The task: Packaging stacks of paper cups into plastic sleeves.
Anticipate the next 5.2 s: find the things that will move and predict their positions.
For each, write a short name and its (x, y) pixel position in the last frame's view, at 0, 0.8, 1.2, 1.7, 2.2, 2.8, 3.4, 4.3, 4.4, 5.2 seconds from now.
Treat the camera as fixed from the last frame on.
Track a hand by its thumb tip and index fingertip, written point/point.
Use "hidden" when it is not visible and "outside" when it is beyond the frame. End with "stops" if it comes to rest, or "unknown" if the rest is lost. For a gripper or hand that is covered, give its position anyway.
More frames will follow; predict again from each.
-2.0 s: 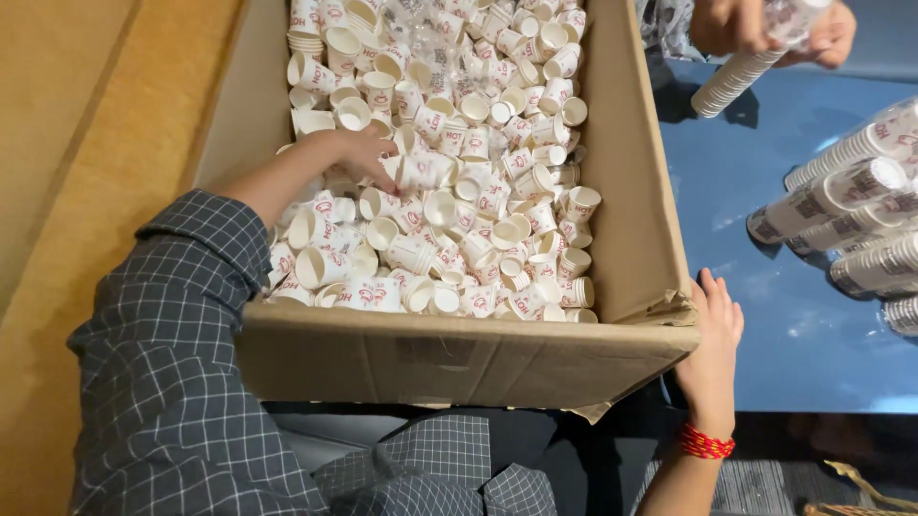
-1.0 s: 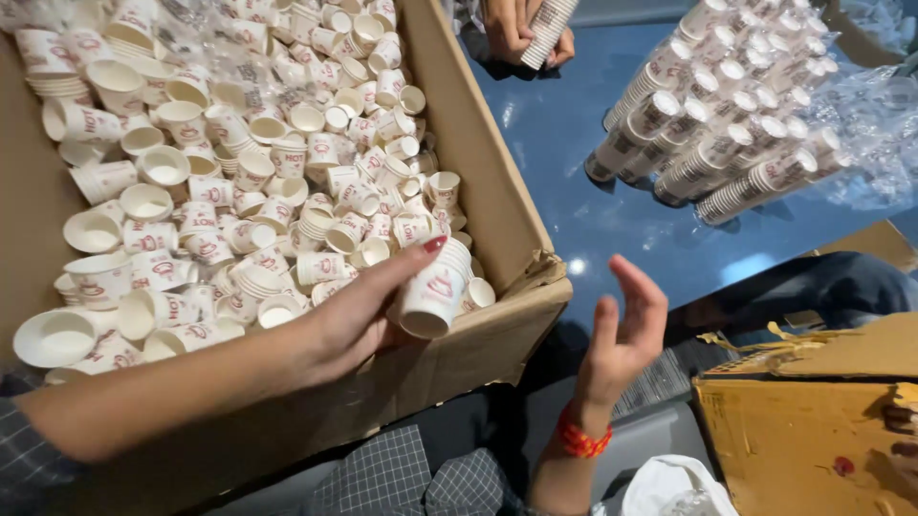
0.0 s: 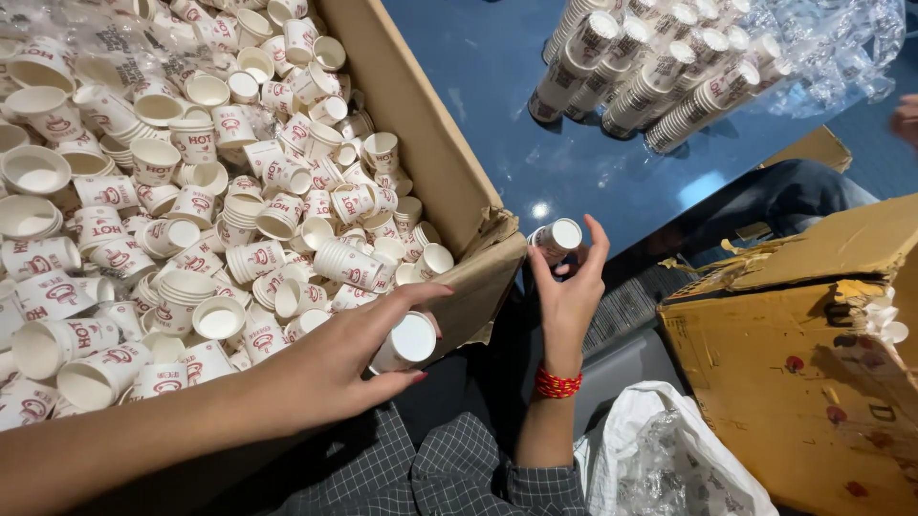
white paper cup: (404, 343) (581, 247) (555, 235) (553, 230) hidden hidden hidden hidden hidden hidden
white paper cup: hidden hidden hidden hidden (392, 260) (587, 243) (563, 234) hidden hidden hidden
short stack of paper cups: hidden hidden hidden hidden hidden hidden hidden (437, 309) (542, 289) (569, 226)
left hand: (417, 375)/(446, 290) (379, 281)/(397, 219) (306, 306)/(306, 269) (289, 307)/(308, 286) (402, 286)/(407, 249) (301, 265)/(296, 241) (330, 322)/(308, 313) (365, 221)/(383, 215) (361, 224)/(378, 221) (404, 274)/(404, 218)
right hand: (533, 246)/(593, 216) (556, 250)/(600, 228) (533, 238)/(563, 214) (531, 239)/(564, 211) (503, 290)/(534, 246) (577, 249)/(608, 229) (572, 245)/(632, 221) (403, 316)/(448, 290) (509, 278)/(578, 260) (564, 222)/(604, 192)

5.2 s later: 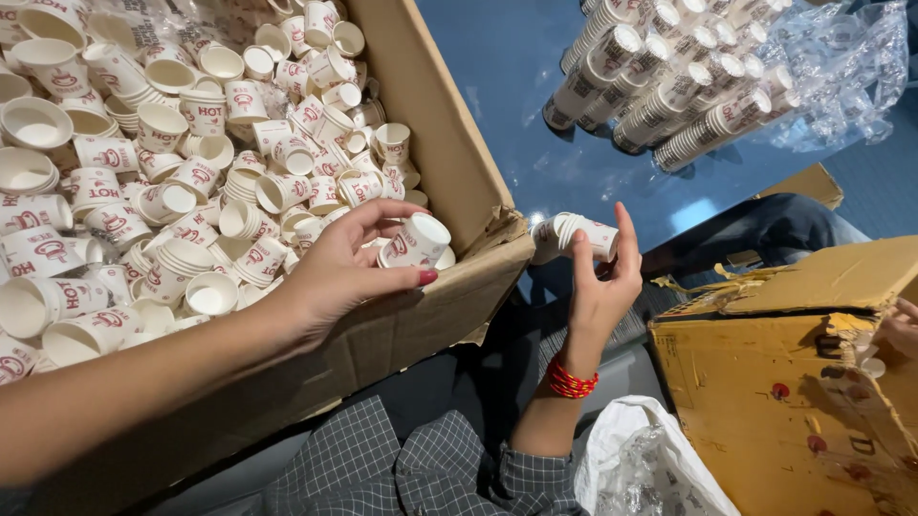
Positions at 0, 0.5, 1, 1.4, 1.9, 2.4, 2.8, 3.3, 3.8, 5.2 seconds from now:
stack of paper cups: (549, 239) (549, 239) (549, 239) (549, 239) (549, 239) (549, 239) (549, 239) (549, 239) (574, 231) (580, 240)
short stack of paper cups: (415, 244) (433, 277) (524, 277) (570, 230) (574, 229) (574, 229) (574, 229) hidden hidden hidden
short stack of paper cups: hidden hidden hidden hidden (311, 253) (329, 219) (424, 270) (626, 248) (588, 220) (602, 226)
left hand: (423, 272)/(425, 215) (435, 314)/(450, 256) (443, 346)/(464, 260) (424, 289)/(427, 252) (294, 303)/(318, 226) (316, 242)/(336, 198) (384, 260)/(426, 215) (406, 268)/(415, 195) (369, 243)/(373, 206) (444, 327)/(478, 282)
right hand: (580, 233)/(623, 207) (553, 236)/(608, 202) (512, 284)/(565, 260) (560, 225)/(585, 195) (561, 258)/(631, 247) (600, 272)/(630, 258) (485, 334)/(506, 260) (601, 238)/(683, 227) (531, 229)/(592, 213) (425, 339)/(468, 275)

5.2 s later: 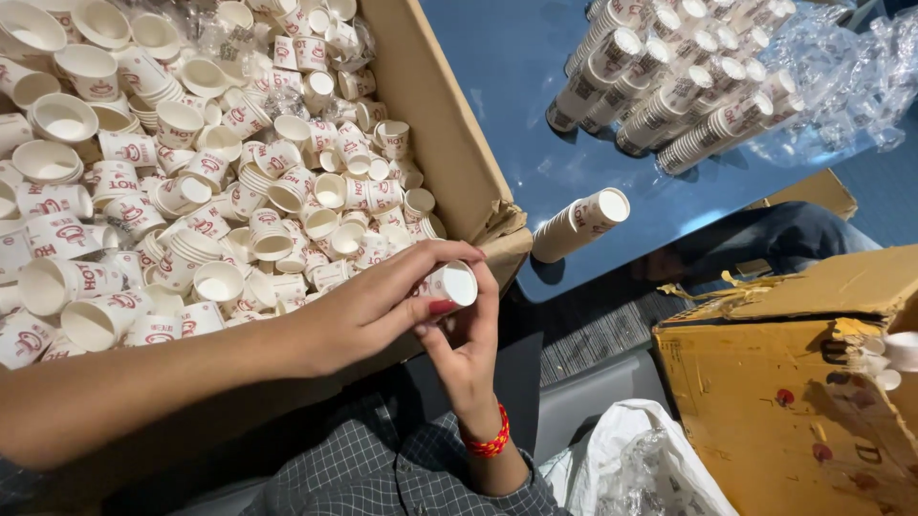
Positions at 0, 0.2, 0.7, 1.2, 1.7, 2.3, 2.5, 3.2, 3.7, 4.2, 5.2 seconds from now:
stack of paper cups: (577, 226) (577, 226) (578, 222) (589, 220) (600, 216) (600, 216) (600, 216) (600, 216) (600, 216) (600, 216) (593, 230)
clear printed plastic sleeve: hidden hidden hidden hidden hidden (673, 381) (620, 370) (551, 363) (507, 349) (589, 245) (581, 228)
short stack of paper cups: (448, 288) (509, 273) (602, 204) (606, 203) hidden hidden hidden hidden hidden hidden hidden
left hand: (441, 300)/(475, 261) (430, 273)/(462, 217) (422, 249)/(444, 264) (413, 235)/(434, 258) (387, 269)/(406, 257) (511, 381)/(533, 343) (535, 388)/(534, 333) (556, 351)/(565, 358) (574, 277)/(584, 282) (588, 163)/(582, 166) (537, 230)/(536, 220)
right hand: (423, 322)/(467, 260) (491, 293)/(555, 257) (570, 206)/(636, 186) (541, 233)/(583, 220) (640, 390)/(640, 376) (649, 395)/(653, 397) (630, 393)/(635, 386) (641, 421)/(633, 359) (584, 327)/(588, 317) (629, 199)/(629, 193) (579, 250)/(585, 241)

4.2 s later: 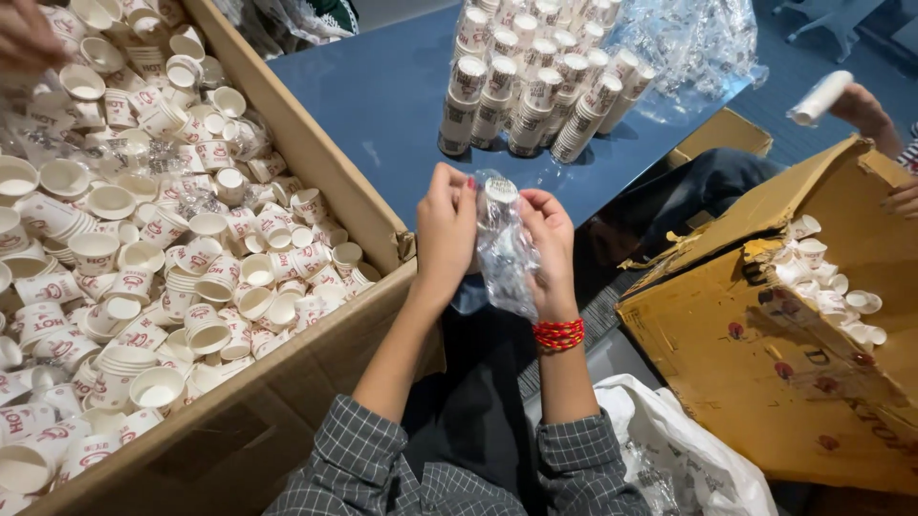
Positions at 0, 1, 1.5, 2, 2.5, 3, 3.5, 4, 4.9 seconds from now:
stack of paper cups: (495, 222) (502, 236) (522, 318) (480, 392) (473, 462) (544, 372) (511, 376) (507, 385) (514, 401)
clear printed plastic sleeve: (503, 251) (502, 234) (522, 324) (480, 392) (476, 444) (544, 362) (514, 364) (509, 380) (513, 401)
left hand: (469, 182)/(467, 186) (467, 250)/(462, 242) (476, 280)/(474, 274) (468, 289)/(464, 283) (482, 319)/(477, 310) (469, 301)/(468, 266) (539, 376)/(514, 274) (531, 390)/(518, 339) (538, 384)/(529, 318)
right hand: (524, 198)/(524, 192) (505, 256)/(506, 247) (509, 287)/(509, 272) (546, 336)/(487, 303) (542, 431)/(510, 400) (572, 309)/(553, 297) (564, 302)/(556, 305) (554, 295)/(567, 287) (556, 330)/(558, 362)

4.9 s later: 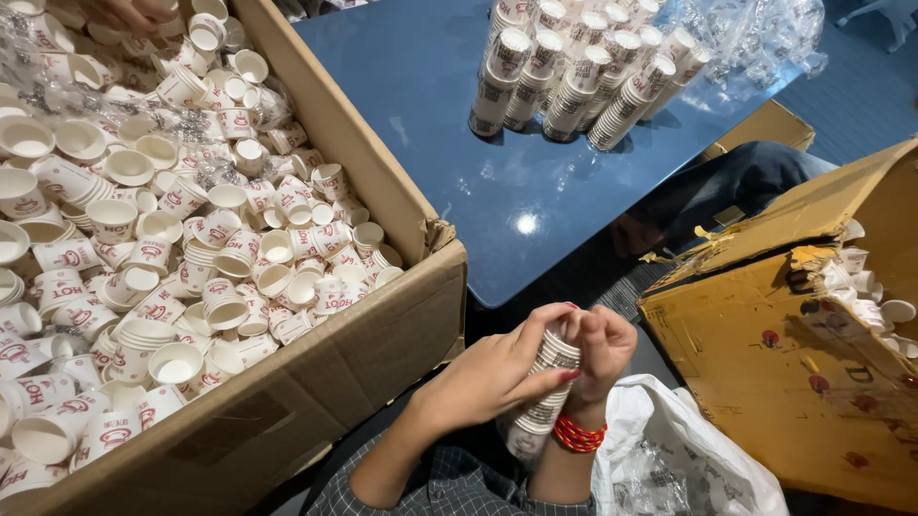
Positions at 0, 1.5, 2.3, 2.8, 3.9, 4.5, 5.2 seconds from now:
stack of paper cups: (545, 387) (552, 162) (557, 115) stops
clear printed plastic sleeve: (545, 387) (552, 162) (557, 115) stops
short stack of paper cups: hidden hidden hidden hidden hidden (321, 226) (401, 264)
white paper cup: hidden hidden hidden hidden hidden (279, 281) (345, 346)
left hand: (568, 371)/(562, 302) (467, 303)/(494, 289) (484, 341)/(491, 311) (356, 291)/(386, 266) (229, 277)/(248, 262) (281, 195)/(308, 202) (350, 249)/(382, 266)
right hand: (587, 317)/(585, 350) (513, 199)/(546, 189) (526, 187)/(545, 170) (522, 189)/(535, 170) (530, 194)/(539, 181) (512, 218)/(524, 199) (399, 290)/(405, 245)

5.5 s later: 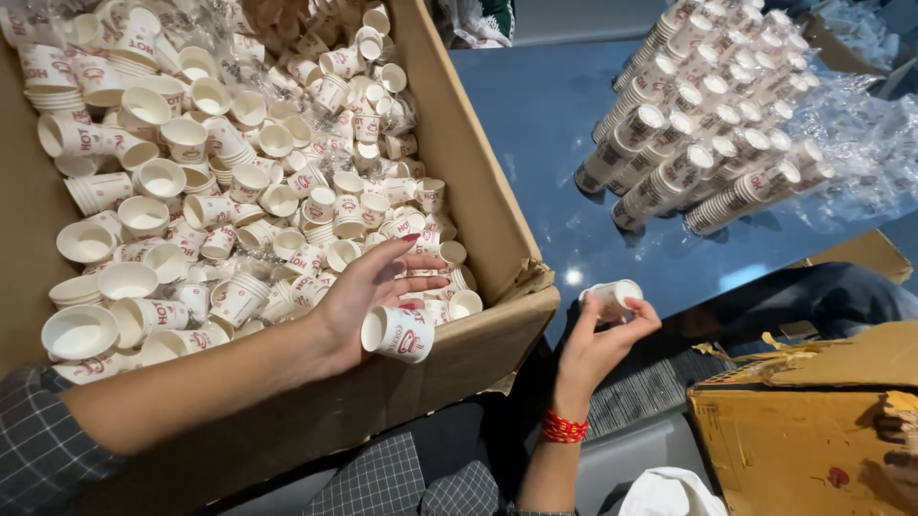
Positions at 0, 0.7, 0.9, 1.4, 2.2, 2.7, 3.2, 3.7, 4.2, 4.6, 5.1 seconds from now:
short stack of paper cups: (611, 301) (585, 301) (585, 301) (593, 292) stops
white paper cup: (397, 333) (491, 329) (623, 298) (598, 285) (595, 293) (595, 293) (595, 293) (595, 293) hidden hidden hidden
bunch of paper cups: hidden hidden hidden (394, 308) (444, 240) (477, 316) (477, 328) (557, 332) (617, 289) (608, 286) (600, 282)
left hand: (408, 240)/(442, 269) (434, 251)/(469, 252) (424, 277)/(427, 252) (361, 342)/(376, 297) (445, 266)/(454, 243) (463, 346)/(486, 298) (476, 358)/(502, 284) (488, 383)/(513, 274) (477, 343)/(499, 280) (452, 285)/(468, 251) (330, 350)/(348, 307)
right hand: (596, 295)/(632, 301) (473, 351)/(493, 326) (600, 292)/(648, 283) (576, 284)/(606, 273) (498, 333)/(562, 292) (473, 345)/(532, 321) (466, 357)/(518, 310) (510, 329)/(570, 302) (580, 281)/(633, 268) (588, 273)/(641, 251) (566, 277)/(629, 255)

